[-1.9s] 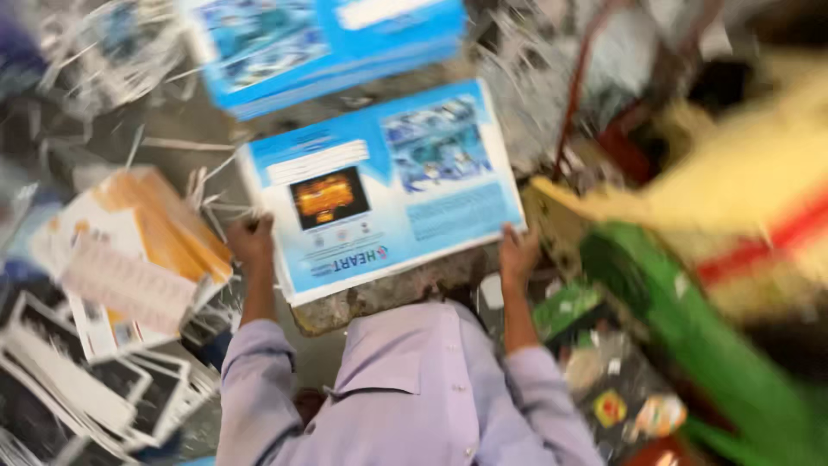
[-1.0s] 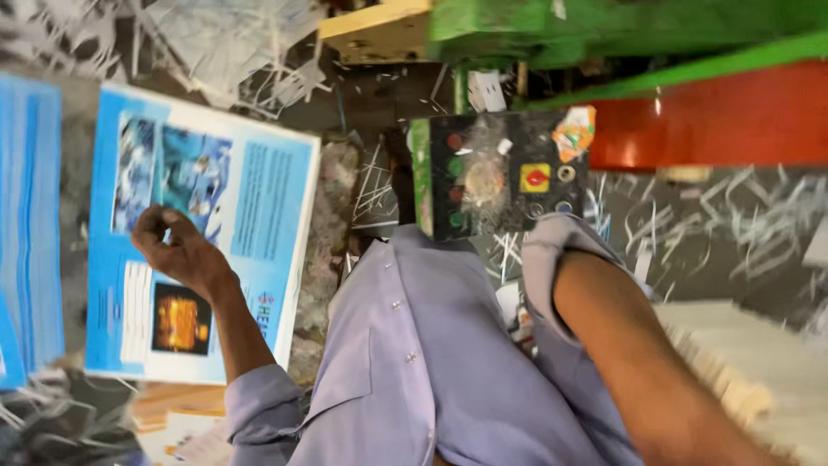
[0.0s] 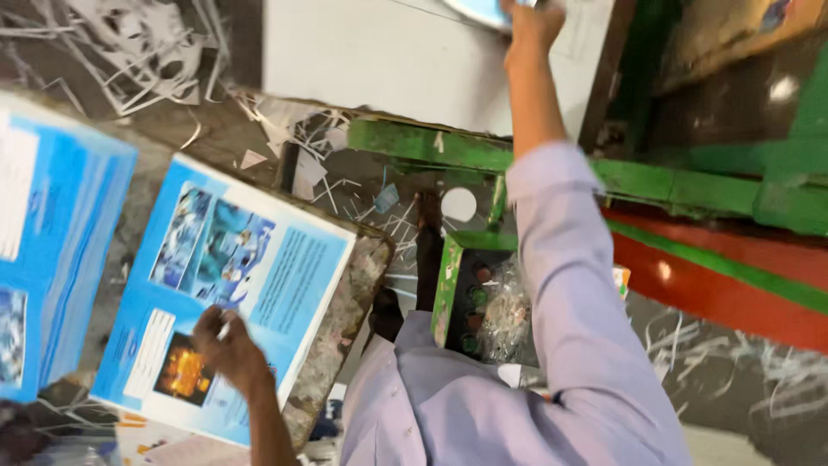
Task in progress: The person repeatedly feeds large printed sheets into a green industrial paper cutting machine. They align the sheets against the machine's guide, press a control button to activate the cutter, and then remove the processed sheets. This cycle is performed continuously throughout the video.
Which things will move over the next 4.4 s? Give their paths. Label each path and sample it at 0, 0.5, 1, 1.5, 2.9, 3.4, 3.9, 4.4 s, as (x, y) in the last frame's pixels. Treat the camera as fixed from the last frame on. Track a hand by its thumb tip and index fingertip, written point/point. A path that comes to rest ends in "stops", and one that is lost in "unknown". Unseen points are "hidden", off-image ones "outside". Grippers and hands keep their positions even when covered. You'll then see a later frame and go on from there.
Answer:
blue printed hospital folder sheet: (489, 8) (277, 186) (223, 308) (218, 294) (204, 317) stops
blue printed hospital folder sheet: hidden hidden (520, 45) (520, 45) hidden hidden (462, 7) (267, 196)
left hand: (233, 310)/(217, 305) (259, 312)/(246, 305) (203, 413)/(193, 403) (206, 399)/(204, 402) (288, 274)/(280, 259) (257, 274)/(253, 263) (287, 269)/(277, 254) (248, 314)/(241, 313)
right hand: outside (348, 284)/(351, 262) (344, 243)/(371, 202) (340, 227)/(348, 195) (529, 241)/(542, 223) unknown

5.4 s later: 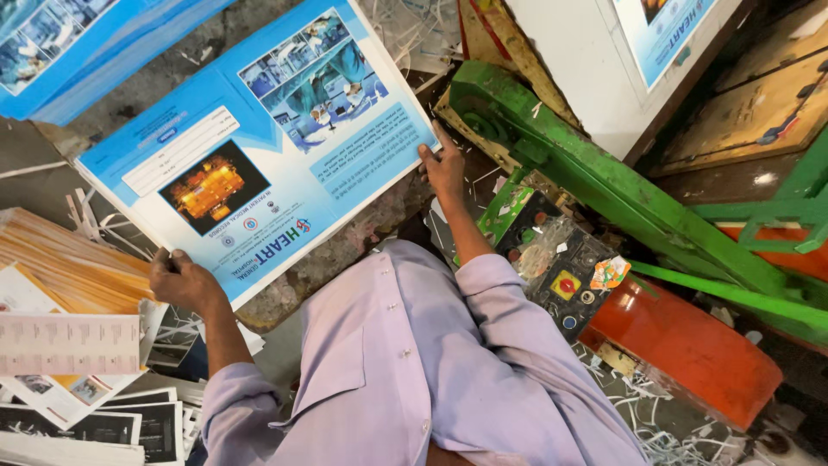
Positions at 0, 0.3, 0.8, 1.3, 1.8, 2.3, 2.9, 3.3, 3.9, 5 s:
blue printed hospital folder sheet: (666, 26) (666, 26) hidden hidden hidden hidden (385, 89) (266, 148) (259, 143) (272, 139)
left hand: (176, 251)/(169, 246) (172, 254)/(145, 239) (297, 144)/(290, 138) (279, 136)/(273, 140) (253, 149)/(246, 149) (351, 143)/(341, 130) (302, 148)/(265, 125) (155, 208)/(127, 196) (129, 199)/(105, 187) (286, 178)/(278, 167)
right hand: (415, 142)/(433, 112) (416, 140)/(436, 111) (498, 164)/(520, 147) (614, 214)/(620, 211) (683, 146)/(678, 141) unknown

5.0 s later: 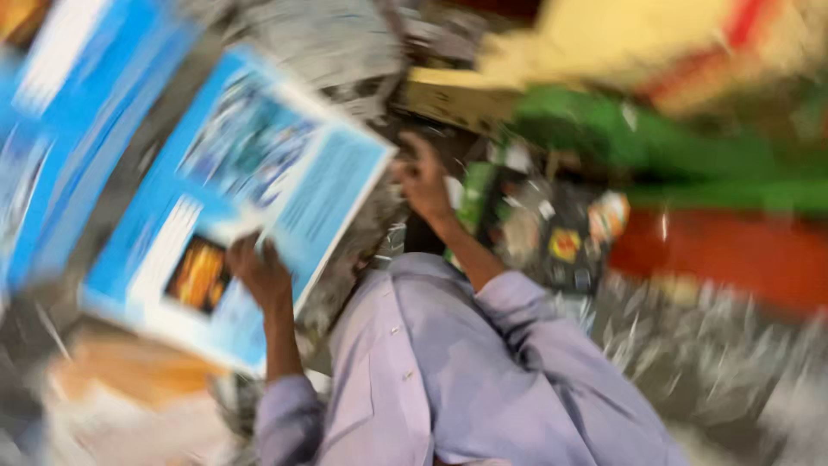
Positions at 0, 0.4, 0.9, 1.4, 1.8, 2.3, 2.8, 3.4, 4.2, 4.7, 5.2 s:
blue printed hospital folder sheet: hidden hidden hidden hidden (355, 59) (221, 224) (214, 228) (224, 222) (234, 220) stops
left hand: (268, 240)/(258, 233) (251, 236)/(245, 230) (225, 229)/(218, 230) (377, 138)/(357, 121) (303, 162)/(275, 150) (151, 303)/(124, 291) (126, 315)/(116, 308) (117, 311)/(111, 318) (248, 217)/(243, 216) (230, 210)/(222, 211) (403, 124)/(386, 116)
right hand: (397, 162)/(409, 134) (458, 167)/(472, 142) (597, 73)/(612, 57) unknown

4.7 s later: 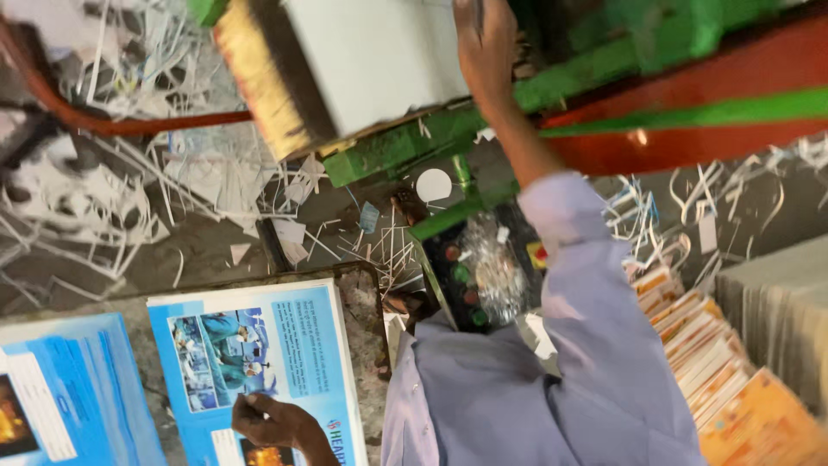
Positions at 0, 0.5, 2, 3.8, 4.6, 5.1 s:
blue printed hospital folder sheet: hidden (277, 68) (260, 412) (256, 403) stops
blue printed hospital folder sheet: hidden hidden outside hidden hidden (197, 246)
left hand: (250, 400)/(246, 401) (317, 244)/(304, 233) outside (262, 400)/(255, 407) (320, 266)/(311, 255) (283, 319)/(267, 315)

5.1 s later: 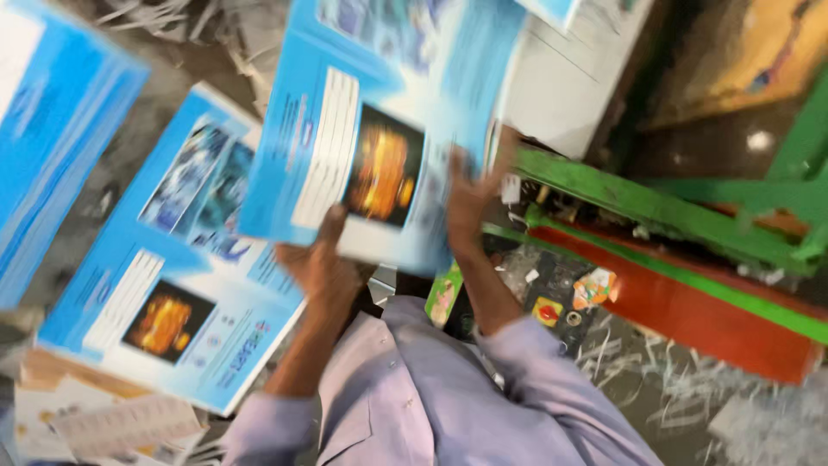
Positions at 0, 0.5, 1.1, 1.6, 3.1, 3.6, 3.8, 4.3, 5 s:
blue printed hospital folder sheet: (388, 97) (177, 302) (155, 308) (161, 291) (199, 268) stops
blue printed hospital folder sheet: (554, 10) (554, 10) (554, 10) hidden hidden (473, 20) (426, 52) (219, 264) (219, 274)
left hand: (337, 212)/(316, 197) (105, 348)/(60, 338) (62, 339)/(51, 338) (51, 350)/(38, 354) (278, 231)/(269, 223) (403, 156)/(392, 137) (391, 143)/(375, 128) (124, 365)/(107, 358) (117, 370)/(104, 363)
right hand: (448, 145)/(491, 124) (370, 195)/(393, 170) (345, 203)/(360, 165) (358, 187)/(361, 164) (546, 155)/(560, 138) (481, 33)/(516, 1) (425, 147)/(452, 109) (405, 196)/(442, 172) (391, 214)/(399, 194)

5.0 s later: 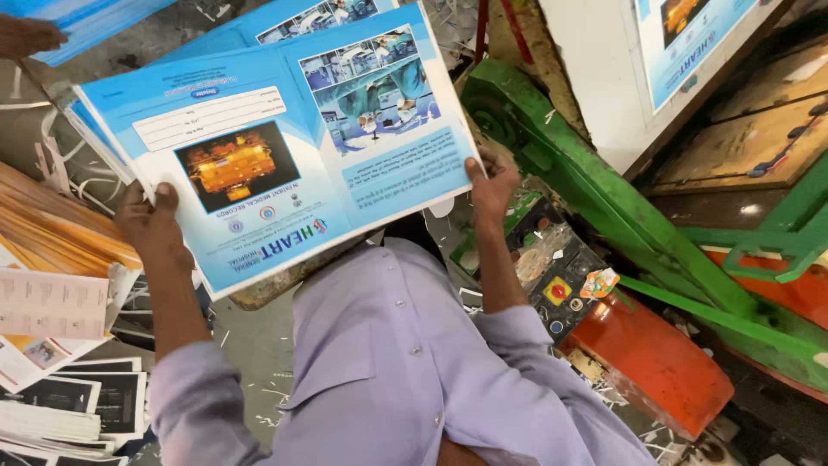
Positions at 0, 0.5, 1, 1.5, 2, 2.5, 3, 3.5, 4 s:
blue printed hospital folder sheet: (287, 145) (273, 139) (263, 131) (261, 117) (197, 135) (197, 135) (197, 135) hidden hidden
blue printed hospital folder sheet: (692, 32) hidden hidden hidden hidden (584, 53) (481, 69) (270, 132) (256, 128)
left hand: (168, 178)/(156, 167) (143, 173)/(137, 169) (145, 172)/(138, 185) (130, 165)/(80, 165) (238, 133)/(221, 130) (500, 131)/(482, 118) (385, 118)/(377, 111) (152, 191)/(143, 179) (125, 178)/(117, 170)
right hand: (467, 157)/(477, 146) (449, 140)/(459, 129) (436, 118)/(448, 110) (434, 132)/(454, 113) (668, 113)/(691, 104) (592, 55)/(616, 50) (535, 173)/(556, 181) (454, 146)/(471, 136) (437, 147)/(448, 128)

